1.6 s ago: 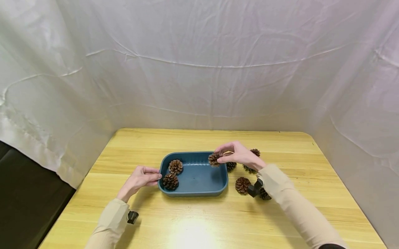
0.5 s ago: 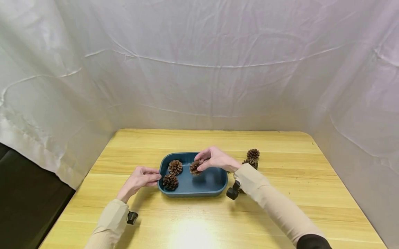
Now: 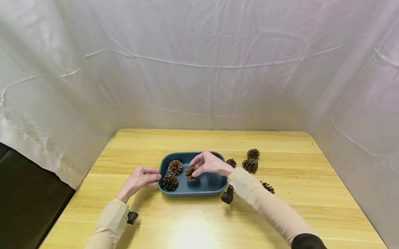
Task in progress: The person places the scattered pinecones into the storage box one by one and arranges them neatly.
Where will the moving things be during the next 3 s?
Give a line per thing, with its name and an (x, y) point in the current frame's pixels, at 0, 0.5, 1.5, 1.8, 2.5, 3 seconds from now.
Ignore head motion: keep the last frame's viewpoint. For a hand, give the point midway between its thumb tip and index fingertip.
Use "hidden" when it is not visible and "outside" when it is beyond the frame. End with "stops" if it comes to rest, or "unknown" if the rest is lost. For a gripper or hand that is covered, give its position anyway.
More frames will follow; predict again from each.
small brown pinecone: (191, 174) (190, 179) (188, 183) stops
right hand: (192, 171) (190, 176) (188, 180) (188, 179) stops

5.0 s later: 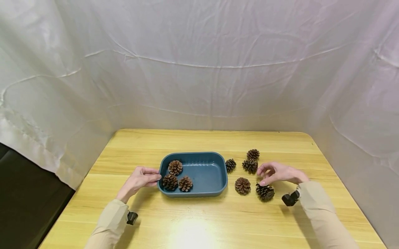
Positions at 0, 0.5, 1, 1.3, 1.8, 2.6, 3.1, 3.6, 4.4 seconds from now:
large dark pinecone: (265, 192) (265, 192) (265, 192) (265, 192) (264, 188) (262, 180) (257, 173) (248, 166) (232, 161)
right hand: (261, 180) (260, 182) (261, 184) (261, 184) (260, 182) (260, 176) (256, 169) (248, 163) (231, 158)

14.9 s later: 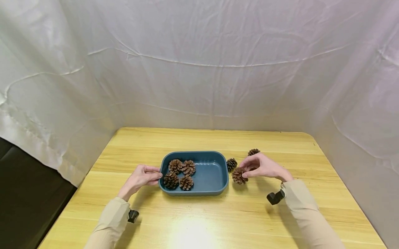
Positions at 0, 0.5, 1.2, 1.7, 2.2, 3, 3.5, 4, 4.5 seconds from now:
round reddish-brown pinecone: (240, 176) (236, 172) (222, 172) (213, 175) (208, 178) (202, 182) stops
right hand: (243, 173) (238, 169) (225, 169) (216, 172) (209, 175) (203, 178) (202, 179) (201, 178) (204, 174)

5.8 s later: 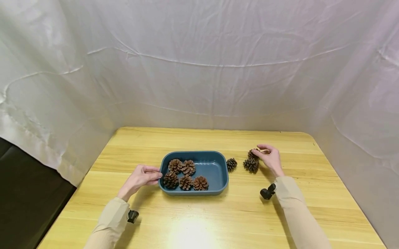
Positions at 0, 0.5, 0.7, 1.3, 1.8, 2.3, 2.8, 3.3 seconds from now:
small dark brown pinecone: (254, 154) (254, 155) (254, 155) (253, 152) (252, 149) (246, 147) (237, 145) (227, 147)
right hand: (257, 148) (255, 149) (256, 149) (255, 147) (254, 145) (249, 143) (241, 142) (229, 144)

